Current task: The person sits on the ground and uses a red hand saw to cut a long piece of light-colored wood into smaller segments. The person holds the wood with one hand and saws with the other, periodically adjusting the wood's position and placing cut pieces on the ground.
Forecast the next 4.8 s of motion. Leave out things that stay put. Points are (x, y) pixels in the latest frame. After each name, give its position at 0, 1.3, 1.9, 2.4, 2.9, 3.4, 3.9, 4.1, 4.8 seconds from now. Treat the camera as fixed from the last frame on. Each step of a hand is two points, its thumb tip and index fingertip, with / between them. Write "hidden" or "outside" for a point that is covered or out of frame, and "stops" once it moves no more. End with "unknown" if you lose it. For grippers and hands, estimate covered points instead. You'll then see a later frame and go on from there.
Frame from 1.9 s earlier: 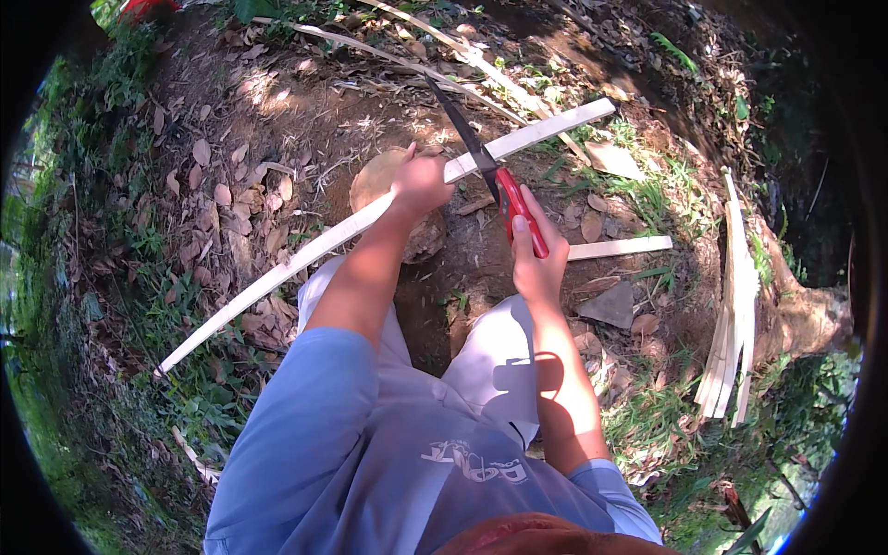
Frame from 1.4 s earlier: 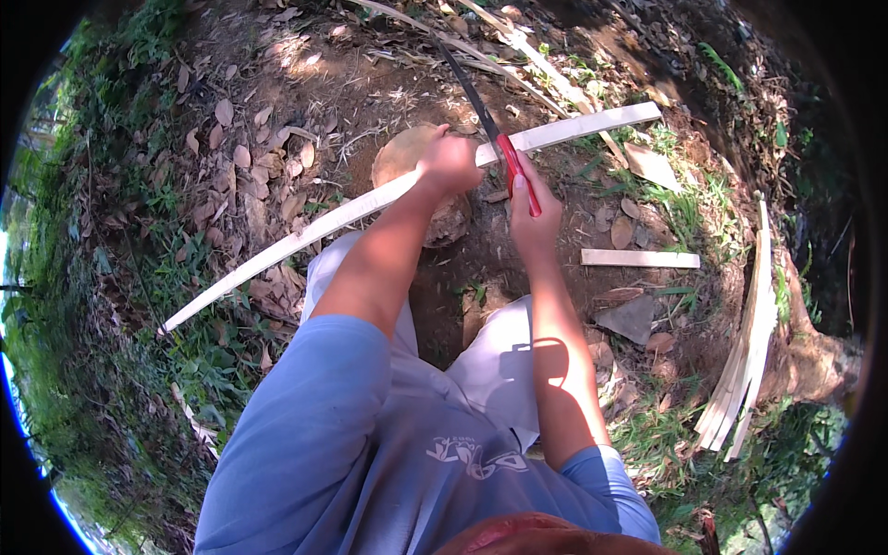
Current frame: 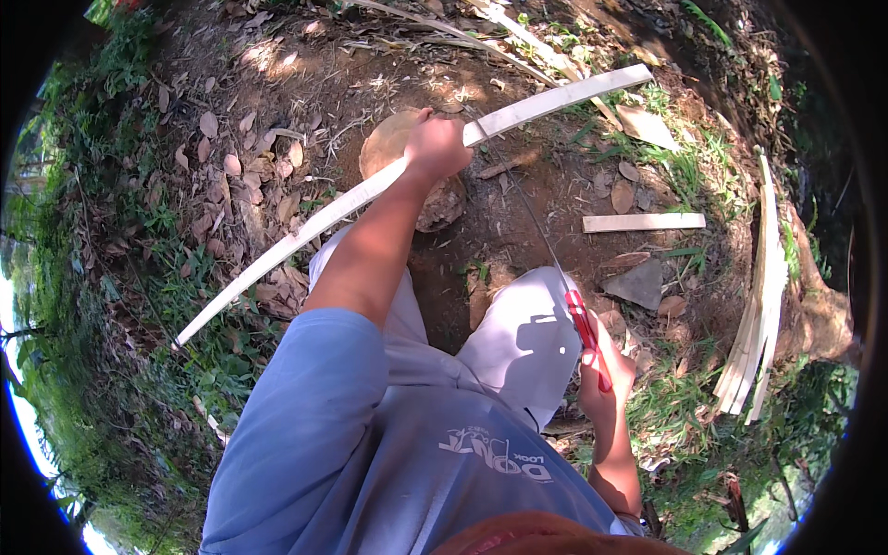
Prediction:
hand saw with red handle: (562, 277) (485, 152) (529, 239) (485, 127) (577, 225) (614, 232) (529, 213) (518, 232) (518, 232)
long light-colored wood strip: (372, 187) (370, 176) (369, 182) (361, 193) (333, 213) (332, 205) (330, 207) (318, 217) (308, 222)
left hand: (462, 149)/(456, 142) (454, 148)/(443, 142) (457, 149)/(451, 140) (459, 148)/(455, 139) (459, 149)/(454, 141) (451, 144)/(442, 135) (453, 143)/(444, 136) (448, 144)/(440, 136) (448, 137)/(440, 128)
right hand: (586, 347)/(590, 314) (508, 204)/(510, 169) (559, 306)/(561, 278) (512, 174)/(514, 149) (616, 285)/(613, 261) (605, 278)/(631, 253) (494, 259)/(509, 228) (550, 257)/(568, 237) (590, 260)/(587, 266)

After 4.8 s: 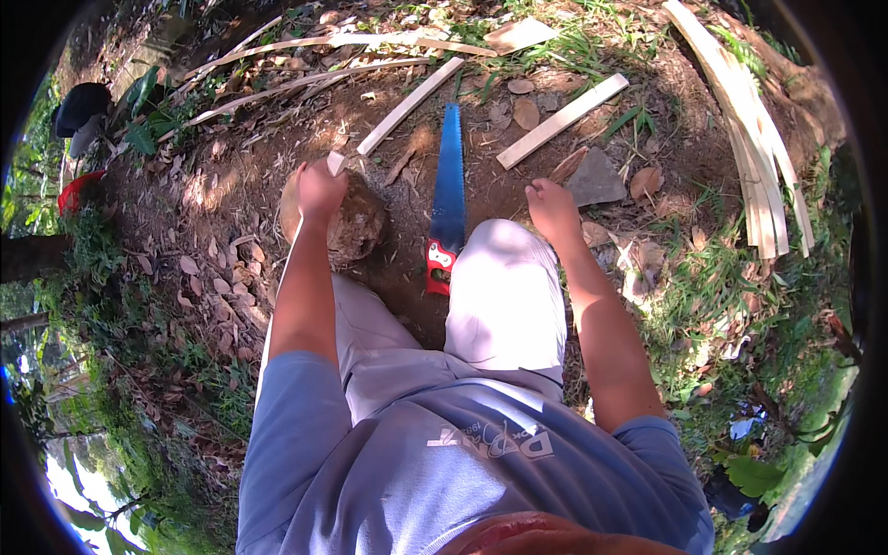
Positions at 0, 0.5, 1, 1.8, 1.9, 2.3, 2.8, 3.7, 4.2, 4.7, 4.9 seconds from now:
long light-colored wood strip: (277, 298) (277, 300) (268, 334) (282, 297) (286, 289) (286, 288) (291, 302) (292, 304) (314, 277) (306, 291) (304, 293)
short light-colored wood piece: (411, 105) (411, 105) (411, 105) (411, 105) (411, 105) (413, 106) (477, 65) (738, 283) (351, 220) (331, 203) (331, 205)
left hand: (343, 170)/(334, 167) (343, 169)/(334, 165) (349, 169)/(341, 163) (351, 172)/(340, 169) (355, 174)/(345, 171) (351, 177)/(345, 174) (364, 174)/(355, 169) (310, 222)/(278, 214) (300, 289)/(301, 284) (300, 301)/(299, 289) (299, 303)/(298, 290)
right hand: (526, 192)/(532, 199) (417, 336)/(408, 299) (331, 336)/(334, 315) (410, 155)/(417, 152) (414, 140)/(414, 132) (399, 123)/(400, 121) (479, 72)/(486, 48) (738, 310)/(751, 296) (348, 251)/(309, 243) (321, 240)/(315, 237) (320, 243)/(315, 239)

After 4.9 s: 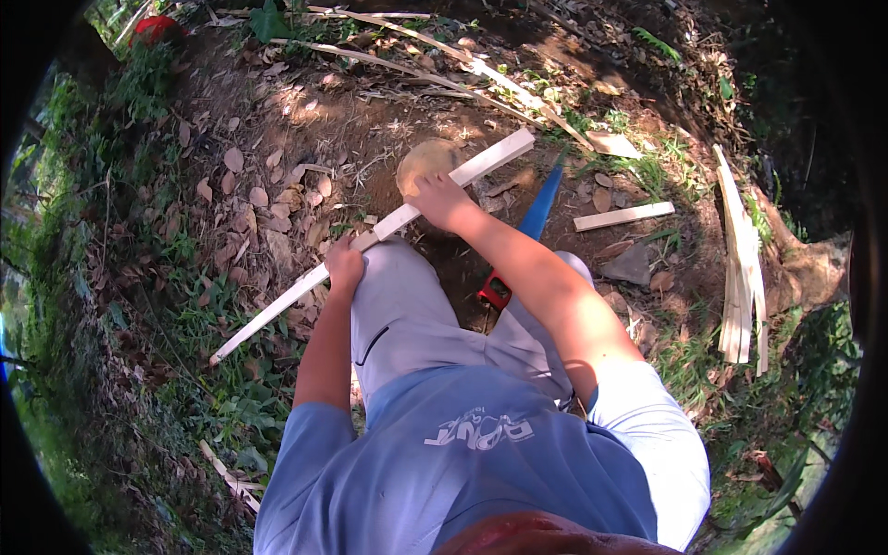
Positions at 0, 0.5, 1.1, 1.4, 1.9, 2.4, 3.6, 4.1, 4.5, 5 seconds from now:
long light-colored wood strip: (361, 244) (352, 249) (368, 238) (356, 245) (340, 251) (331, 248) (321, 252) (329, 242) (331, 246) (355, 240)
short light-colored wood piece: (454, 182) (452, 181) (457, 183) (451, 182) (426, 185) (428, 174) (427, 167) (431, 166) (430, 168) (518, 142)
left hand: (352, 250)/(354, 239) (354, 244)/(347, 230) (386, 240)/(379, 219) (384, 238)/(376, 218) (376, 243)/(356, 222) (372, 239)/(351, 215) (368, 235)/(352, 225) (363, 238)/(348, 219) (361, 240)/(348, 227) (370, 243)/(368, 221)
right hand: (422, 206)/(414, 201) (424, 207)/(408, 199) (470, 184)/(446, 157) (497, 168)/(480, 146) (495, 156)/(487, 147) (494, 153)/(483, 137) (504, 159)/(489, 143) (508, 153)/(489, 144) (511, 155)/(491, 145) (589, 151)/(582, 133)

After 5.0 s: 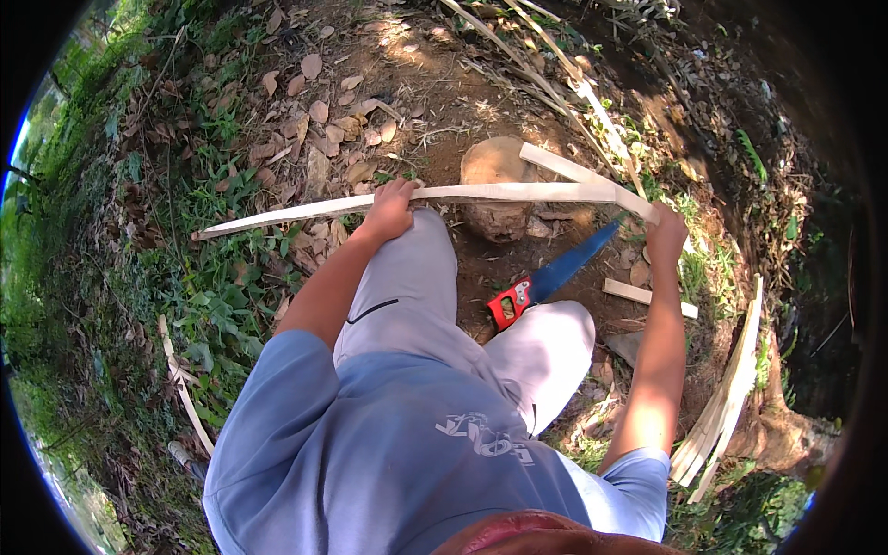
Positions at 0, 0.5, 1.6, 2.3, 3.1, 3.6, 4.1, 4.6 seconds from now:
long light-colored wood strip: (395, 197) (411, 188) (425, 194) (465, 184) (457, 174) (438, 184) (430, 191) (427, 191)
short light-colored wood piece: (594, 180) (618, 179) (552, 187) (552, 187) (553, 178) (553, 180) stops
left hand: (409, 206)/(416, 184) (416, 201)/(426, 176) (448, 196)/(446, 174) (508, 150)/(505, 123) (541, 185)/(525, 154) (541, 186)/(520, 165) (547, 194)/(533, 173) (546, 192)/(534, 177)
right hand: (654, 224)/(656, 205) (662, 254)/(678, 233) (564, 293)/(574, 285) (562, 301)/(560, 294) (563, 301)/(562, 295) (562, 299)/(560, 295) (560, 294)/(562, 297) (565, 300)/(566, 297)

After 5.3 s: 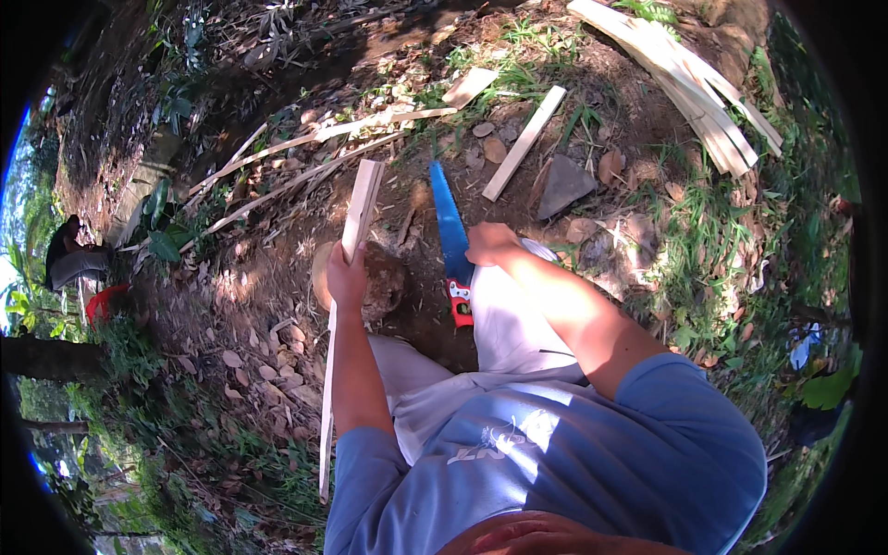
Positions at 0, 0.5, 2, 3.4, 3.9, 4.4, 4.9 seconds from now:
long light-colored wood strip: (332, 336) (331, 340) (340, 352) (342, 348) (362, 298) (366, 290) (355, 291)
short light-colored wood piece: (354, 233) (355, 234) (372, 241) (382, 219) (429, 135) (423, 139) (393, 148)
left hand: (363, 244)/(350, 247) (363, 245)/(349, 253) (386, 236)/(366, 234) (356, 332)/(340, 331) (382, 251)/(362, 247) (389, 246)/(374, 244) (382, 245)/(367, 247)
right hand: (474, 253)/(482, 247) (474, 253)/(482, 247) (384, 184)/(393, 191) (390, 168)/(398, 172) (434, 90)/(439, 99) (432, 91)/(438, 101) (456, 346)/(467, 328)

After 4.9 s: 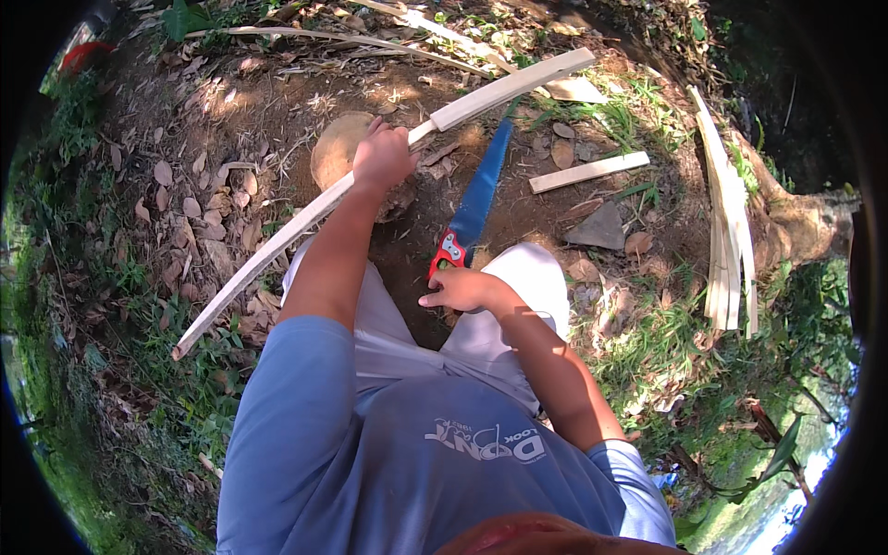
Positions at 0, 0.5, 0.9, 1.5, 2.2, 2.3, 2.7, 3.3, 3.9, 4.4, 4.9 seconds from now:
hand saw with red handle: (472, 211) (473, 214) (476, 216) (595, 232) (463, 190) (464, 189) (466, 174) (471, 181) (479, 175) (475, 171) (476, 160)
right hand: (422, 299)/(436, 287) (440, 284)/(443, 277) (446, 281)/(452, 270) (610, 312)/(604, 321) (480, 248)/(491, 257) (484, 245)/(495, 254) (484, 232)/(497, 237) (487, 234)/(494, 201) (506, 232)/(506, 201) (501, 224)/(500, 191) (504, 208)/(505, 176)

